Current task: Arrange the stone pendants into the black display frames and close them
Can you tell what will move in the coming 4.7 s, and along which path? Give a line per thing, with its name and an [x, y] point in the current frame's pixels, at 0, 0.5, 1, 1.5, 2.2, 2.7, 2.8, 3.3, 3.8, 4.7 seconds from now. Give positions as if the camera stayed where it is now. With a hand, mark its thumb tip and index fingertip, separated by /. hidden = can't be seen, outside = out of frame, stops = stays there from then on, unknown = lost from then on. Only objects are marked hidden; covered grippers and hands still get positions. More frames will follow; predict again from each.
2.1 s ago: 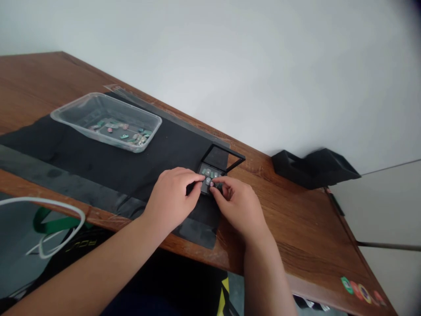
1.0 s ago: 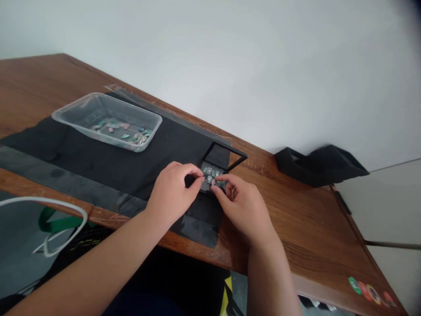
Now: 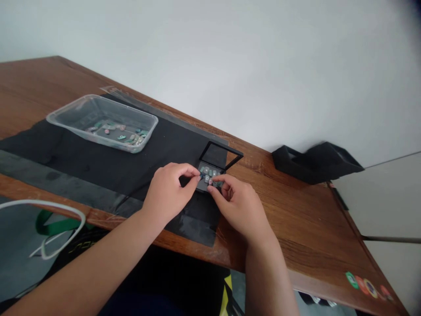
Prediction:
left hand: [196, 177]/[200, 177] [201, 181]/[199, 177] [199, 177]/[198, 180] [194, 177]/[195, 178] [199, 182]/[196, 185] [198, 181]/[196, 182] stops
right hand: [212, 188]/[211, 185] [214, 188]/[213, 184] [213, 188]/[211, 185] [216, 186]/[216, 186] [216, 187]/[218, 184] [220, 186]/[219, 182] [220, 186]/[219, 182] [219, 188]/[214, 183] [221, 185]/[219, 180] [220, 187]/[218, 184]

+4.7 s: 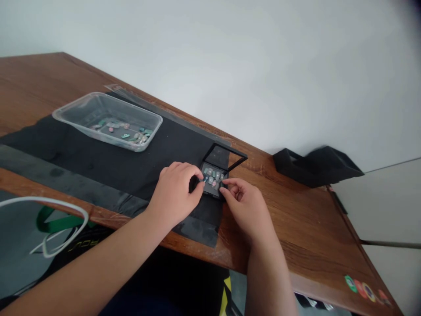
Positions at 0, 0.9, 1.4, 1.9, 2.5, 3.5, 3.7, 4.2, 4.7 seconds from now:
black display frame: [217, 171] [217, 171] [217, 171] [217, 171] [217, 171] [216, 186] [215, 186] [214, 188] [214, 192]
left hand: [200, 181]/[202, 181] [200, 182]/[201, 177] [187, 165]/[188, 152] unknown
right hand: [223, 188]/[221, 185] [226, 184]/[222, 182] [223, 187]/[222, 184] [242, 183]/[237, 178] [237, 179]/[236, 178] [252, 169]/[239, 170] [246, 171]/[238, 176] [216, 203]/[226, 170] [212, 211]/[223, 174]

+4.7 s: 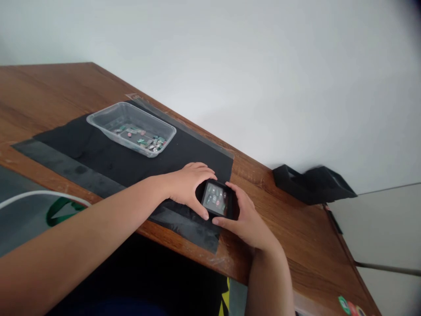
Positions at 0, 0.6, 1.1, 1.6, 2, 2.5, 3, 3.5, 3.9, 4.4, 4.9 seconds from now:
black display frame: [216, 200] [219, 200] [230, 182] [241, 177] [230, 184] [230, 185] [229, 187] [228, 187] [230, 188] [231, 189] [232, 192]
left hand: [206, 220]/[217, 181] [206, 218]/[217, 180] [223, 184]/[221, 167] [229, 187]/[219, 182] [223, 189]/[216, 187] [226, 189]/[220, 188] [227, 190]/[218, 189] [226, 190]/[221, 189] [225, 186]/[218, 181] [223, 186]/[217, 181] [224, 190]/[219, 186]
right hand: [214, 218]/[226, 184] [214, 218]/[227, 187] [223, 208]/[238, 175] [239, 190]/[241, 186] [232, 191]/[233, 187] [225, 196]/[229, 188] [225, 196]/[226, 187] [230, 191]/[227, 186] [236, 187]/[231, 186] [231, 190]/[232, 185] [229, 190]/[228, 193]

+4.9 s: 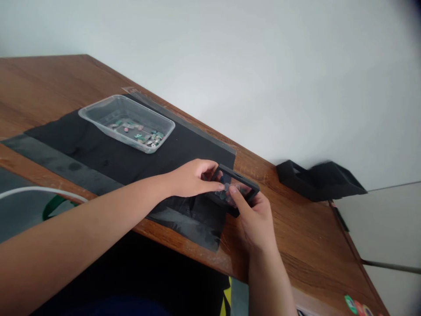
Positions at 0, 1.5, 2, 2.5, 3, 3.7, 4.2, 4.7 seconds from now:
black display frame: [234, 189] [234, 182] stops
left hand: [225, 187]/[220, 183] [225, 191]/[222, 185] [225, 191]/[217, 183] [225, 191]/[221, 180] [226, 184]/[221, 177] [215, 186]/[222, 179] [219, 185]/[223, 172] [220, 186]/[221, 172]
right hand: [231, 187]/[230, 190] [228, 191]/[230, 188] [225, 193]/[226, 186] [226, 192]/[224, 189] [234, 190]/[232, 187] [234, 191]/[234, 192] [236, 190]/[236, 192] [238, 191]/[239, 193]

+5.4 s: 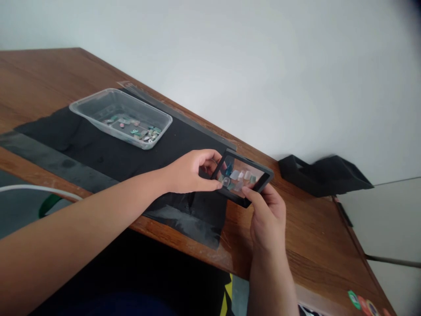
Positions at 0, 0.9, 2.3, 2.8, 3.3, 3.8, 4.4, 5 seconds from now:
black display frame: [241, 178] [240, 180] [237, 179] [239, 180] [239, 180] [238, 180] [280, 206] [349, 255]
left hand: [222, 187]/[223, 171] [225, 180]/[223, 169] [227, 187]/[219, 185] [227, 189]/[221, 186] [227, 189]/[220, 187] [228, 189]/[221, 185] [217, 197]/[223, 180] [214, 184]/[214, 186]
right hand: [242, 186]/[245, 187] [231, 191]/[236, 197] [227, 191]/[229, 187] [230, 190]/[229, 187] [231, 190]/[230, 187] [232, 190]/[233, 188] [287, 217]/[284, 204] [335, 254]/[340, 249]

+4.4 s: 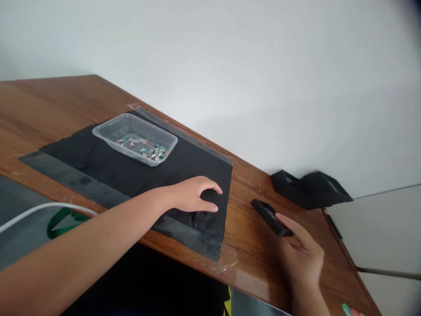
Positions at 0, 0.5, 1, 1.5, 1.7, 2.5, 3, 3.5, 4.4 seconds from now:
black display frame: [272, 219] [338, 266] [332, 259] [327, 252] [329, 254] [328, 251] stops
black display frame: [287, 182] [287, 182] [287, 182] [287, 182] [287, 182] [287, 182] [288, 182] [274, 178] [216, 193]
small pale stone pendant: hidden hidden hidden hidden hidden [161, 142] [162, 143] [180, 137] [218, 173]
left hand: [217, 210]/[222, 194] [215, 198]/[214, 201] [166, 149]/[157, 143] [160, 157]/[157, 151] [157, 160]/[157, 151] [161, 142]/[155, 145] [161, 141]/[158, 143] [182, 136]/[180, 137] [219, 175]/[217, 174]
right hand: [280, 229]/[277, 217] [328, 266]/[332, 261] unknown

